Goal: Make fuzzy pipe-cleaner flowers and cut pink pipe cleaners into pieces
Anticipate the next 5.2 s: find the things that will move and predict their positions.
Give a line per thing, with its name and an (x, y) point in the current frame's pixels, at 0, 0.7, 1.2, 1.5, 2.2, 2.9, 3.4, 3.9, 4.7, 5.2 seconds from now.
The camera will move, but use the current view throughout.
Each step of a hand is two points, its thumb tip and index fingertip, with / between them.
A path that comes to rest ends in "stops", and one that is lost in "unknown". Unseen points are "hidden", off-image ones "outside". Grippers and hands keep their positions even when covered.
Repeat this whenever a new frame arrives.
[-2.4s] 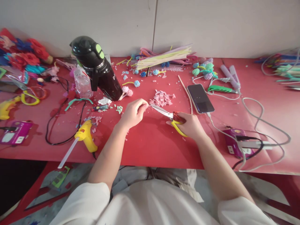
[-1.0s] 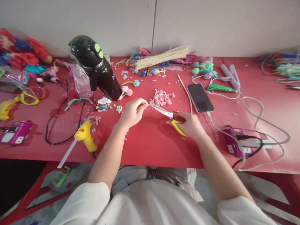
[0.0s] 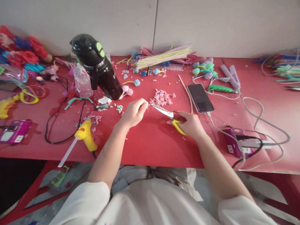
yellow-handled scissors: (172, 116) (172, 117) (173, 116) (172, 116) (181, 110) (181, 111) (180, 111) (180, 112) (177, 112) (174, 116)
short pink pipe-cleaner piece: (150, 104) (150, 104) (150, 104) (151, 104) (165, 122) stops
left hand: (147, 103)/(145, 110) (147, 103)/(145, 110) (148, 104)/(145, 110) (148, 104)/(145, 110) (146, 106)/(147, 105) (150, 102)/(149, 102) (150, 101)/(150, 102) (150, 99)/(151, 100) (148, 96)/(146, 103) (150, 102)/(147, 109)
right hand: (167, 122)/(179, 122) (167, 122)/(180, 123) (167, 122)/(179, 123) (167, 121)/(179, 122) (174, 115)/(188, 119) (174, 114)/(189, 119) (173, 115)/(189, 120) (172, 115)/(187, 119) (170, 118)/(184, 120) (168, 120)/(179, 122)

